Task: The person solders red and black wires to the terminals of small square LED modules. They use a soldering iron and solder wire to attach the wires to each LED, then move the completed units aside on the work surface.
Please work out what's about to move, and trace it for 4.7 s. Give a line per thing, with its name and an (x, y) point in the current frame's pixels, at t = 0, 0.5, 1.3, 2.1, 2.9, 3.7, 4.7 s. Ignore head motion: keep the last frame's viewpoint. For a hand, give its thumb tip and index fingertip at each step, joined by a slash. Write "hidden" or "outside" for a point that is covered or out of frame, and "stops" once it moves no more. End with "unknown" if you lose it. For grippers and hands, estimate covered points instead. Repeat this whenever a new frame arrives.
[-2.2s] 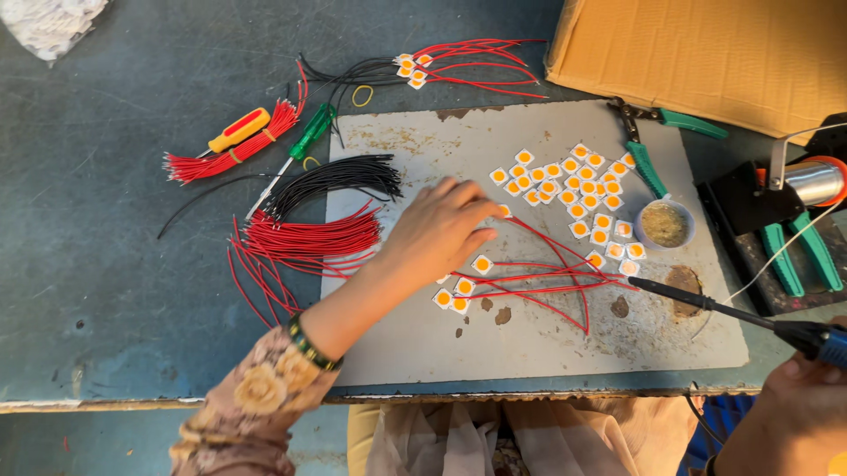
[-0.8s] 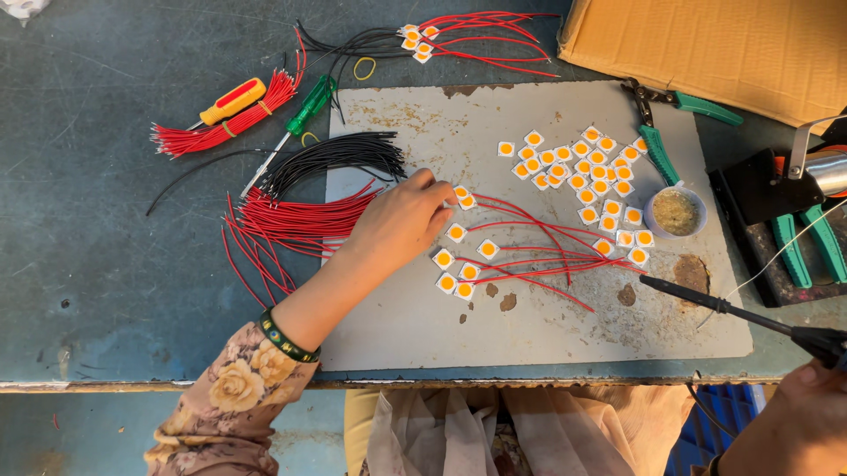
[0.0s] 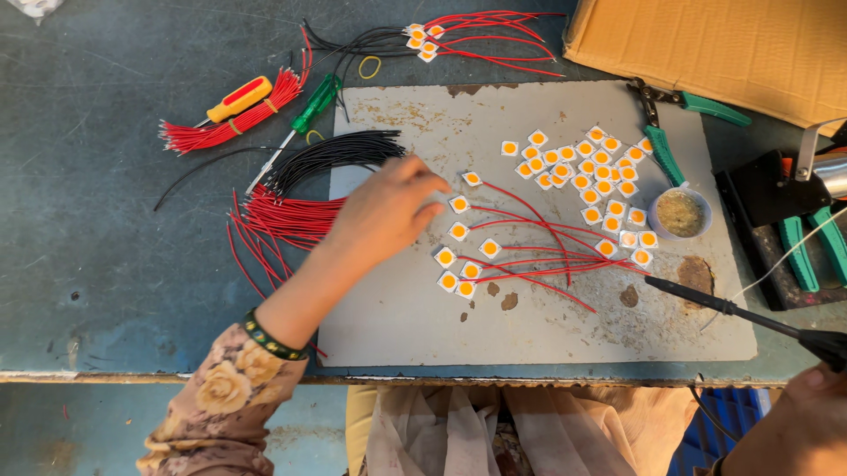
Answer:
blue soldering iron: (821, 344) (802, 323) (804, 323) (817, 333) (766, 329) (759, 327) (620, 303)
small bunch of black wires: (337, 145) (337, 145) (357, 145) (334, 119) (217, 23) (391, 252) (409, 309)
left hand: (432, 208)/(438, 190) (369, 158)/(374, 129) (377, 134)/(376, 128) (374, 126)/(371, 111) outside (419, 257)/(413, 240) (450, 319)/(446, 306)
right hand: outside/(826, 356) outside/(810, 324) outside/(810, 328) outside/(815, 349) outside/(809, 354) outside/(795, 354) (719, 308)/(695, 291)

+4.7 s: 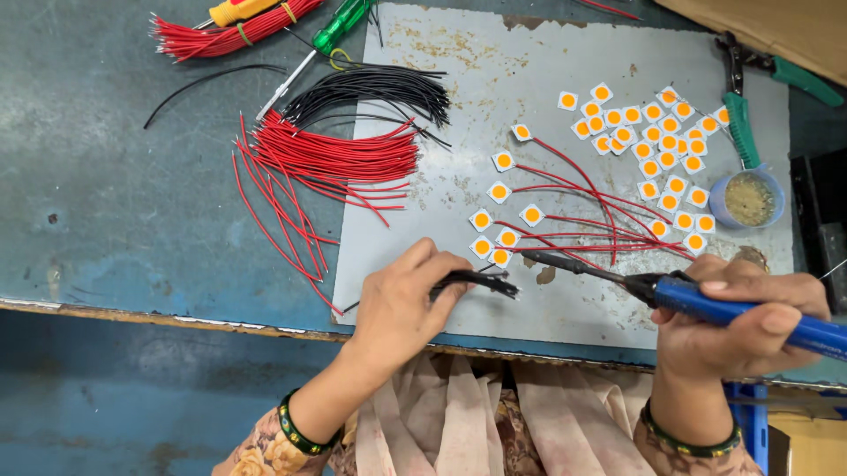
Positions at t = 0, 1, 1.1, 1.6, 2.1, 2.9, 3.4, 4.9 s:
blue soldering iron: (662, 291) (600, 289) (593, 291) (588, 293) (583, 295) (635, 304) (653, 292) (669, 275)
small bunch of black wires: (447, 279) (444, 289) (445, 290) (446, 291) (449, 290) (456, 290) (447, 289) (419, 245)
left hand: (467, 285)/(465, 271) (448, 298)/(456, 278) (448, 299)/(456, 277) (452, 300)/(457, 279) (454, 302)/(461, 277) (463, 303)/(467, 276) (459, 296)/(462, 278) (445, 250)/(433, 234)
right hand: (787, 314)/(745, 287) (678, 317)/(645, 284) (674, 322)/(640, 289) (660, 324)/(633, 294) (638, 327)/(616, 302) (721, 351)/(684, 318) (763, 338)/(718, 297) (792, 307)/(741, 268)

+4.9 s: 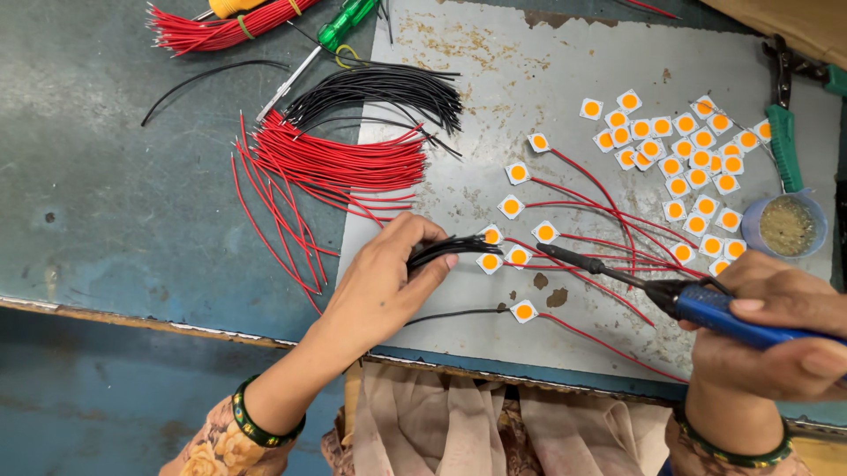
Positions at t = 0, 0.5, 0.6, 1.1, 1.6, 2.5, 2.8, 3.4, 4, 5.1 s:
blue soldering iron: (688, 303) (646, 310) (635, 312) (611, 305) (609, 302) (583, 304) (580, 306) (613, 305) (712, 289) (641, 280)
small bunch of black wires: (423, 255) (422, 265) (418, 267) (422, 265) (422, 266) (431, 258) (435, 262) (443, 258) (446, 282) (400, 268)
square LED module with wire: (490, 262) (490, 262) (490, 262) (490, 262) (490, 262) (490, 262) (490, 262) (490, 262) (519, 289) (527, 259)
left hand: (449, 261)/(439, 244) (454, 270)/(442, 256) (450, 272)/(439, 259) (448, 271)/(437, 256) (449, 271)/(436, 256) (451, 267)/(438, 254) (459, 266)/(448, 253) (463, 261)/(445, 253) (475, 287)/(457, 278) (423, 222)/(438, 247)
right hand: (826, 353)/(769, 300) (767, 352)/(734, 313) (745, 355)/(720, 314) (707, 347)/(737, 305) (704, 341)/(732, 304) (659, 338)/(647, 300) (648, 337)/(643, 302) (698, 346)/(689, 296) outside/(777, 301) (733, 342)/(729, 274)

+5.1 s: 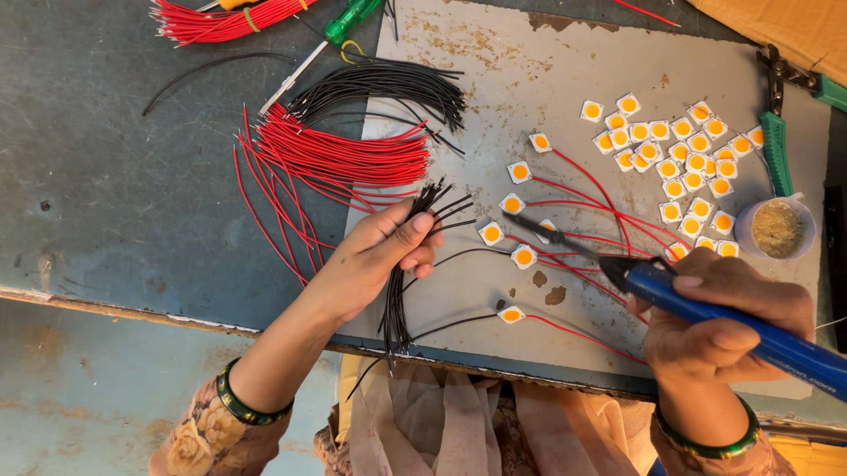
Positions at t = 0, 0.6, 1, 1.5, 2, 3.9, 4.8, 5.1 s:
blue soldering iron: (638, 279) (602, 236) (597, 238) (609, 224) (610, 217) outside hidden hidden
small bunch of black wires: (400, 264) (399, 267) (242, 257) (212, 214) (151, 252) hidden (237, 212) (250, 211)
square LED module with wire: (524, 257) (524, 257) (481, 261) (485, 261) (481, 266) (424, 252) (532, 252) (526, 255)
left hand: (423, 219)/(437, 245) (406, 212)/(421, 236) (193, 198)/(202, 216) (228, 173)/(265, 185) (100, 188)/(151, 194) (110, 136)/(147, 154) (192, 145)/(242, 162) (239, 156)/(264, 176)
right hand: (727, 339)/(723, 274) (669, 281)/(637, 251) (662, 282)/(632, 253) (674, 265)/(639, 243) (687, 260)/(643, 241) outside (365, 276)/(361, 254) (422, 267)/(403, 256)

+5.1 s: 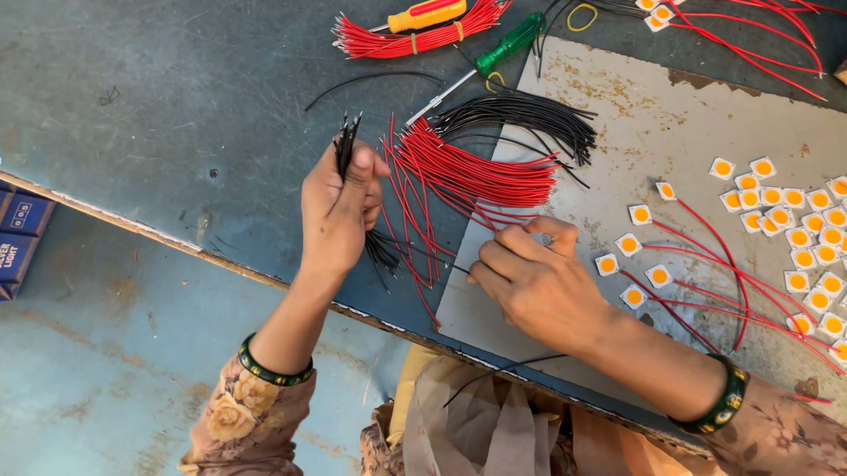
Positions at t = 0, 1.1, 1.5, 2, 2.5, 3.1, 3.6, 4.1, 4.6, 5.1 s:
blue soldering iron: hidden hidden hidden hidden hidden outside outside outside outside (834, 363)
small bunch of black wires: (360, 205) (433, 279) (411, 273) (312, 240) (312, 230) (484, 242) (509, 267) (510, 272) (511, 283) (514, 277)
square LED module with wire: hidden (589, 353) (583, 325) (702, 27) (693, 0) (693, 0) (693, 0) hidden hidden hidden
square LED module with wire: (596, 301) (575, 308) (567, 310) (683, 17) hidden hidden hidden hidden hidden hidden
left hand: (366, 155)/(377, 176) (477, 297)/(474, 270) (445, 286)/(434, 269) (338, 242)/(344, 234) (337, 234)/(328, 209) (505, 251)/(500, 228) (551, 283)/(528, 259) (568, 290)/(546, 264) (561, 299)/(541, 279) (567, 288)/(572, 275)
right hand: (502, 289)/(486, 274) (620, 377)/(626, 350) (615, 347)/(614, 326) (751, 46)/(754, 38) (705, 46)/(745, 1) outside unknown

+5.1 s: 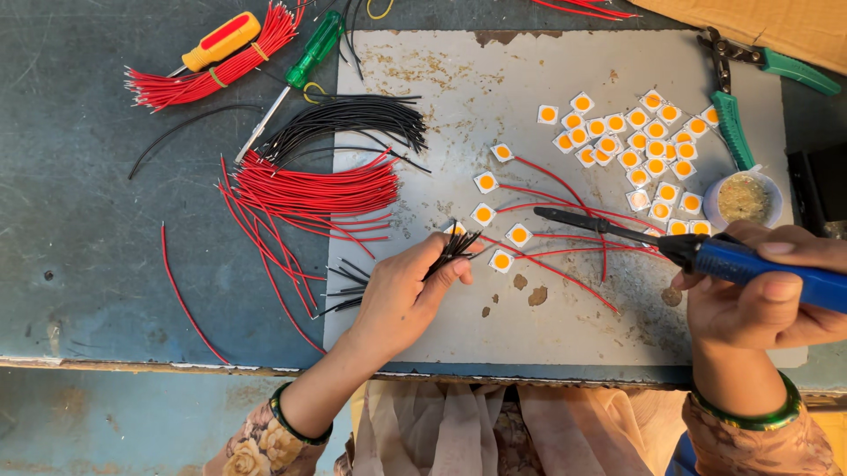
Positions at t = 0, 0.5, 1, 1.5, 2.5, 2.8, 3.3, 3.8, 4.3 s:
blue soldering iron: (699, 254) (645, 286) (614, 292) (610, 292) (628, 301) (664, 276) (665, 241) (658, 252) (631, 254)
small bunch of black wires: (417, 271) (423, 287) (423, 284) (423, 284) (430, 282) (431, 281) (425, 248) (426, 251) (432, 256)
left hand: (466, 265)/(471, 249) (463, 286)/(453, 271) (469, 284)/(462, 268) (470, 284)/(462, 269) (472, 283)/(466, 266) (474, 283)/(465, 266) (481, 245)/(470, 225) (474, 249)/(461, 231) (479, 252)/(468, 236)
right hand: (787, 288)/(776, 252) (708, 311)/(732, 279) (661, 304)/(671, 279) (649, 305)/(666, 278) (675, 325)/(715, 288) (731, 306)/(748, 270) (737, 252)/(752, 229) (728, 258)/(726, 240) (686, 269)/(710, 241)

